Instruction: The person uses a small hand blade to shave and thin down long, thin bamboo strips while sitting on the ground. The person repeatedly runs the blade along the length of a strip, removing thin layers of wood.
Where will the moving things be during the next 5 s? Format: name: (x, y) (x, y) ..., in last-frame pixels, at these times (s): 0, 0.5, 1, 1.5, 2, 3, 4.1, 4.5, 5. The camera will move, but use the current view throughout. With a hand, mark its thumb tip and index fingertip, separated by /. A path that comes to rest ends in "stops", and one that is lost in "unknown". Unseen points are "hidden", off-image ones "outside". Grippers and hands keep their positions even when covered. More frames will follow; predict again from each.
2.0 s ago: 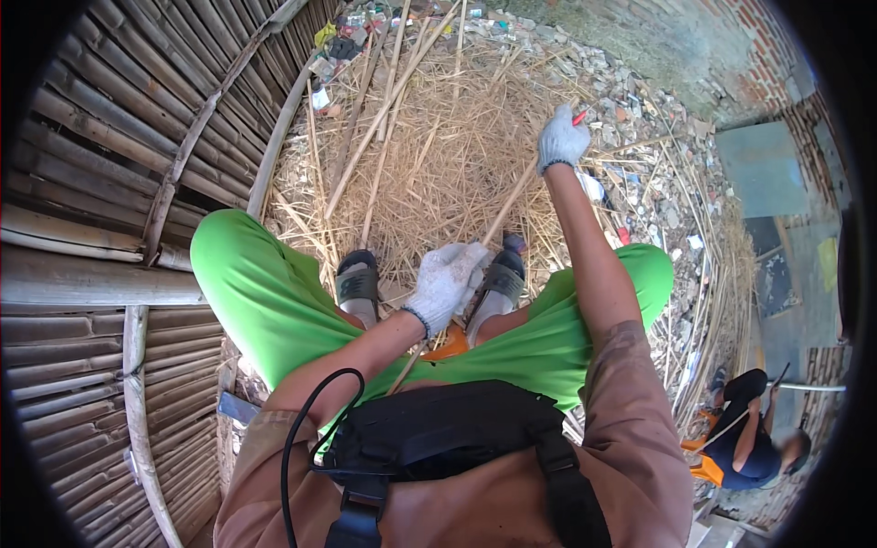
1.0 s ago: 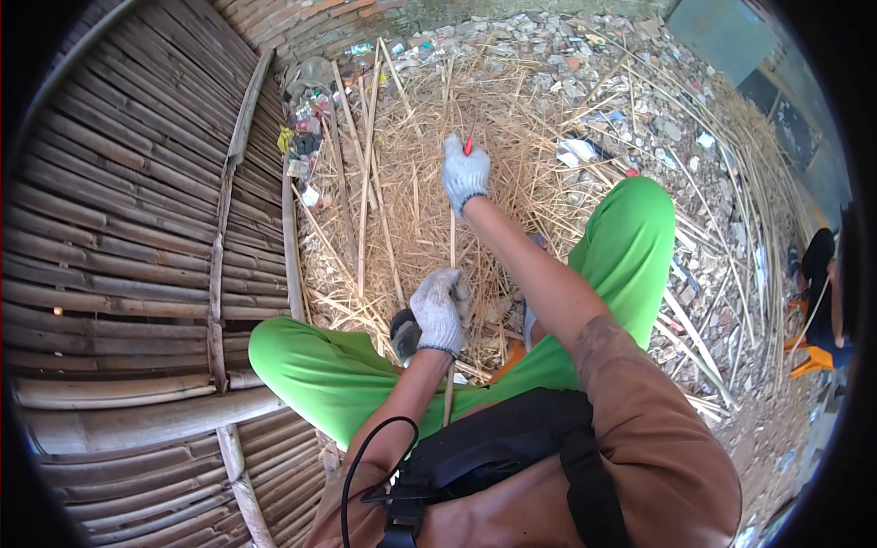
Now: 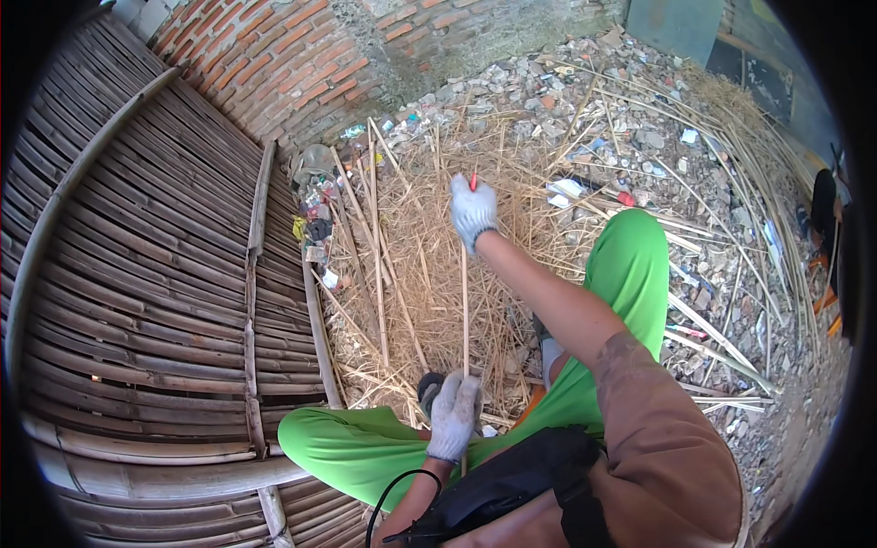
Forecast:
long thin bamboo strip: (465, 308) (459, 307) (473, 294) (457, 283) (483, 281) (450, 300) (455, 301) (489, 293) (481, 296)
red-handled knife: (473, 185) (465, 177) (477, 132) (453, 203) (489, 133) (447, 185) (461, 163) (520, 129) (491, 153)
left hand: (471, 378)/(475, 376) (466, 372)/(473, 378) (475, 365)/(480, 360) (456, 303)/(471, 302) (492, 341)/(490, 327) (450, 315)/(469, 309) (453, 317)/(472, 309) (483, 332)/(492, 332) (477, 342)/(487, 319)
right hand: (453, 179)/(449, 198) (445, 169)/(444, 181) (460, 126)/(461, 142) (440, 199)/(444, 207) (471, 133)/(470, 141) (438, 183)/(437, 191) (448, 163)/(443, 166) (496, 131)/(495, 139) (478, 158)/(486, 160)

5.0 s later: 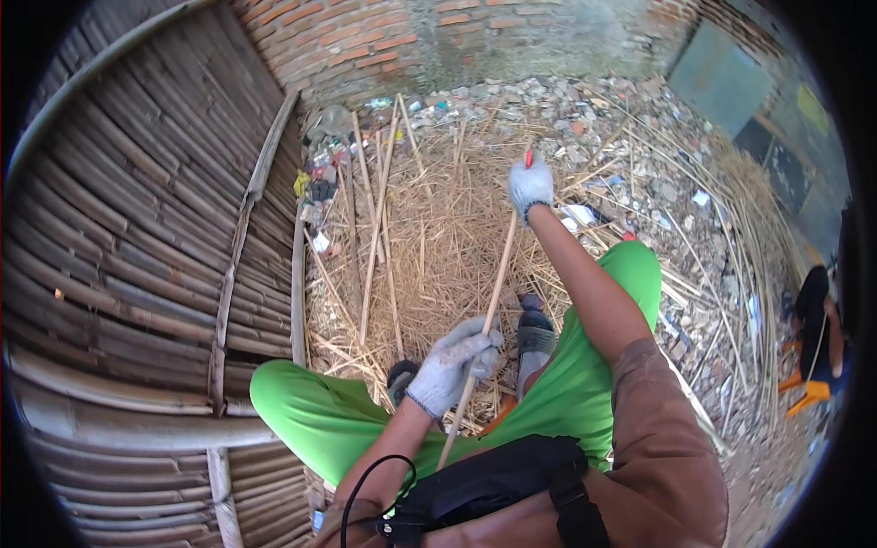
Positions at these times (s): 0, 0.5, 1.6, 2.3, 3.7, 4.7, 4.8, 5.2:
long thin bamboo strip: (496, 295) (497, 291) hidden hidden (484, 288) (473, 308) (473, 309) (490, 293)
red-handled knife: (528, 160) (502, 164) hidden hidden (535, 129) (497, 187) (497, 186) (525, 155)
left hand: (484, 339)/(494, 319) (491, 353)/(493, 324) (376, 386)/(377, 386) (404, 391)/(406, 386) (453, 417)/(458, 401) (478, 279)/(489, 292) (472, 282)/(494, 292) (486, 314)/(506, 321)
right hand: (515, 161)/(521, 165) (496, 166)/(500, 167) (537, 303)/(535, 303) (536, 332)/(531, 337) (517, 125)/(516, 128) (475, 171)/(472, 171) (481, 165)/(479, 167) (508, 142)/(503, 148)

